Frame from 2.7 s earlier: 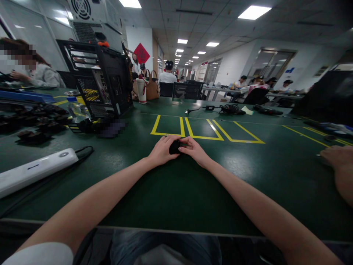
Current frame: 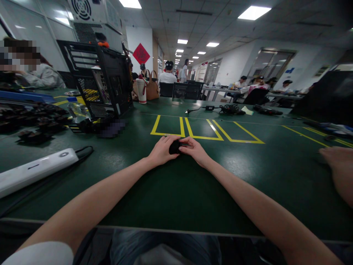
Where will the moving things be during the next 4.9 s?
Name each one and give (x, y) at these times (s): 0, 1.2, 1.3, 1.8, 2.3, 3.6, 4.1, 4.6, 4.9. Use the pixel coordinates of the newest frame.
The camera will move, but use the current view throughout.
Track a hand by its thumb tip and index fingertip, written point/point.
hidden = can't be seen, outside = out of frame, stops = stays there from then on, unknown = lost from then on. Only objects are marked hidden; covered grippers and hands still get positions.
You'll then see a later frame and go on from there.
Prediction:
black computer mouse: (175, 147) (175, 147) (175, 147) (175, 146) (169, 146) (115, 223) (120, 186) (123, 164) (124, 154)
left hand: (178, 154)/(182, 138) (178, 154)/(182, 138) (178, 154)/(182, 138) (177, 153)/(180, 137) (173, 152)/(174, 139) (110, 235)/(130, 215) unknown
right hand: (181, 149)/(181, 142) (181, 152)/(181, 141) (181, 152)/(182, 141) (182, 151)/(181, 140) (183, 154)/(183, 144) (118, 251)/(128, 204) (201, 197)/(198, 185) (223, 188)/(221, 178) (196, 180)/(190, 171)

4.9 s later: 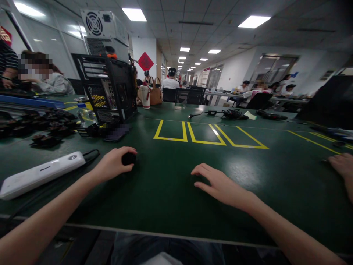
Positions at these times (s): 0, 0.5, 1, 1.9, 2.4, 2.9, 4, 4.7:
black computer mouse: (129, 158) (180, 144) (181, 150) stops
left hand: (132, 165)/(136, 153) (183, 150)/(184, 141) (185, 157)/(188, 140) (183, 159)/(186, 142) stops
right hand: (198, 184)/(192, 176) (181, 142)/(181, 141) (185, 150)/(185, 145) (185, 152)/(185, 147) stops

